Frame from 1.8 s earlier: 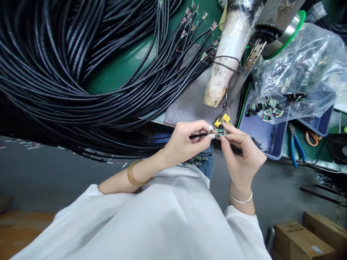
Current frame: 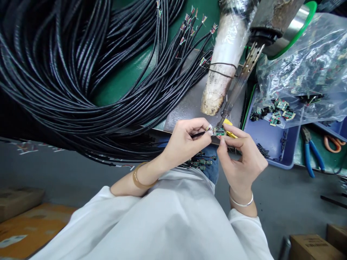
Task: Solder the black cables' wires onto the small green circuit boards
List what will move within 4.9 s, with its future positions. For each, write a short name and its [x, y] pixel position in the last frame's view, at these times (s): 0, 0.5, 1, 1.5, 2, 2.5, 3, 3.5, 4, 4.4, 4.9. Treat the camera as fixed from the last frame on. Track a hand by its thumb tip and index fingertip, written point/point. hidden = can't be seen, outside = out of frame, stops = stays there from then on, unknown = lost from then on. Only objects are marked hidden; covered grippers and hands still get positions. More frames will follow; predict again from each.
black cable with green circuit board: [216, 131] [220, 145] [214, 145] [216, 145] [214, 146] [215, 142] [219, 136] [219, 131] [218, 134] stops
solder wire: hidden [244, 126] [236, 123] [233, 124] [237, 125] [235, 123] [234, 120] [232, 117] [232, 118] hidden hidden
left hand: [212, 134]/[209, 139] [215, 149]/[211, 148] [211, 150]/[208, 151] [211, 150]/[210, 153] [210, 150]/[207, 150] [211, 145]/[210, 147] [213, 137]/[213, 142] [216, 131]/[217, 135] [215, 133]/[215, 138] [216, 132]/[215, 138] [214, 135]/[215, 141]
right hand: [222, 141]/[222, 143] [240, 147]/[247, 138] [220, 151]/[215, 142] [217, 155]/[211, 144] [219, 152]/[213, 144] [242, 156]/[257, 143] [223, 142]/[224, 145] [222, 138]/[225, 139] [222, 142]/[222, 144] [223, 139]/[223, 142] [222, 139]/[222, 142]

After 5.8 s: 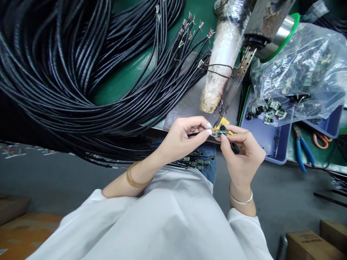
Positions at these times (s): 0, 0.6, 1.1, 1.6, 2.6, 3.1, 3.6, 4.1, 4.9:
black cable with green circuit board: [216, 133] [219, 130] [219, 131] [217, 135] [219, 129] [218, 133] [225, 198] [208, 145] [222, 151]
solder wire: hidden hidden hidden [239, 120] [228, 116] [232, 117] [280, 140] [290, 126] [291, 129]
left hand: [213, 134]/[211, 136] [214, 129]/[212, 138] [213, 132]/[212, 138] [213, 134]/[210, 142] [214, 130]/[214, 137] [215, 133]/[211, 137] [215, 197]/[208, 201] [201, 155]/[206, 151] [215, 156]/[215, 154]
right hand: [222, 138]/[223, 141] [221, 135]/[220, 137] [220, 137]/[220, 142] [245, 140]/[244, 137] [221, 134]/[221, 138] [222, 137]/[222, 142] [319, 162]/[287, 149] [257, 141]/[259, 142] [262, 138]/[260, 138]

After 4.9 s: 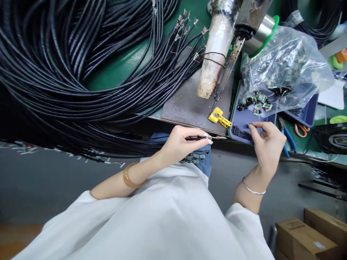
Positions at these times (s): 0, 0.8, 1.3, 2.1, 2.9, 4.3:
black cable with green circuit board: [217, 137] [214, 121] [216, 127] [214, 125] [213, 118] [214, 112]
solder wire: [275, 117] [276, 110] [222, 105] [223, 106] [220, 106] hidden
small black sleeve: [249, 126] [248, 126] [212, 133] [212, 129] hidden hidden
left hand: [211, 142]/[210, 141] [206, 130]/[206, 132] [207, 134]/[209, 135] [206, 134]/[206, 135] [208, 120]/[205, 128] [208, 115]/[205, 123]
right hand: [252, 126]/[250, 127] [248, 128]/[251, 128] [215, 132]/[215, 136] [216, 130]/[214, 132] [217, 128]/[217, 129] [216, 122]/[217, 123]

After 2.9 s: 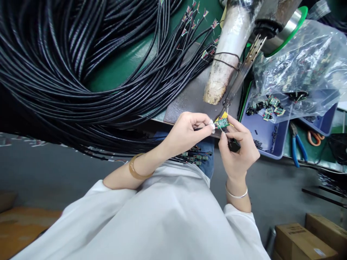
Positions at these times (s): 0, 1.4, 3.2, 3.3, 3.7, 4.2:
solder wire: [228, 112] hidden [263, 132] [263, 132] [242, 123] [242, 121]
bundle of black cables: [104, 103] [104, 103] [104, 103] [104, 103] [104, 103] [72, 93]
left hand: [214, 127]/[210, 135] [214, 122]/[210, 129] [160, 124]/[163, 112] [159, 123]/[161, 111] [168, 149]/[176, 132] [116, 111]/[112, 85]
right hand: [223, 135]/[223, 137] [223, 129]/[224, 132] [259, 159]/[260, 153] [258, 157]/[260, 151] [247, 147]/[251, 141] [246, 148]/[247, 143]

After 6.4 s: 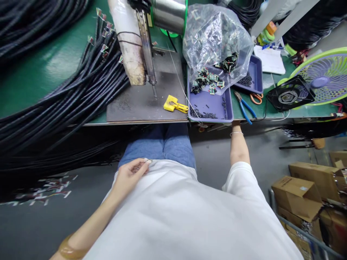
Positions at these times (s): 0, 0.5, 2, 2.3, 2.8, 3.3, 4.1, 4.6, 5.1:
left hand: [152, 163]/[149, 165] [164, 160]/[163, 161] [184, 132]/[206, 144] [186, 134]/[206, 147] [183, 130]/[204, 141] stops

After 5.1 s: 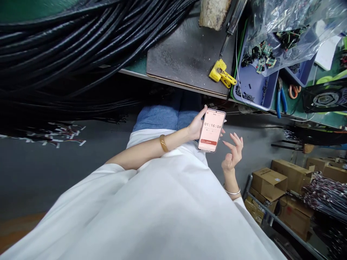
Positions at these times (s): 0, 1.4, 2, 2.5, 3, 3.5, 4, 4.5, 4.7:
smartphone: [211, 130] [212, 133] [213, 138] stops
left hand: [205, 107]/[226, 123] [207, 110]/[226, 127] [210, 114]/[228, 132] [213, 115]/[230, 135] [211, 116]/[228, 133] [211, 117]/[227, 133] [211, 117]/[226, 133] stops
right hand: [230, 155]/[223, 143] [226, 164]/[219, 149] [223, 159]/[218, 147] [225, 160]/[221, 145] [229, 152]/[224, 140] [227, 153]/[223, 141] [229, 149]/[224, 139] [226, 146]/[223, 135] [227, 146]/[224, 134]

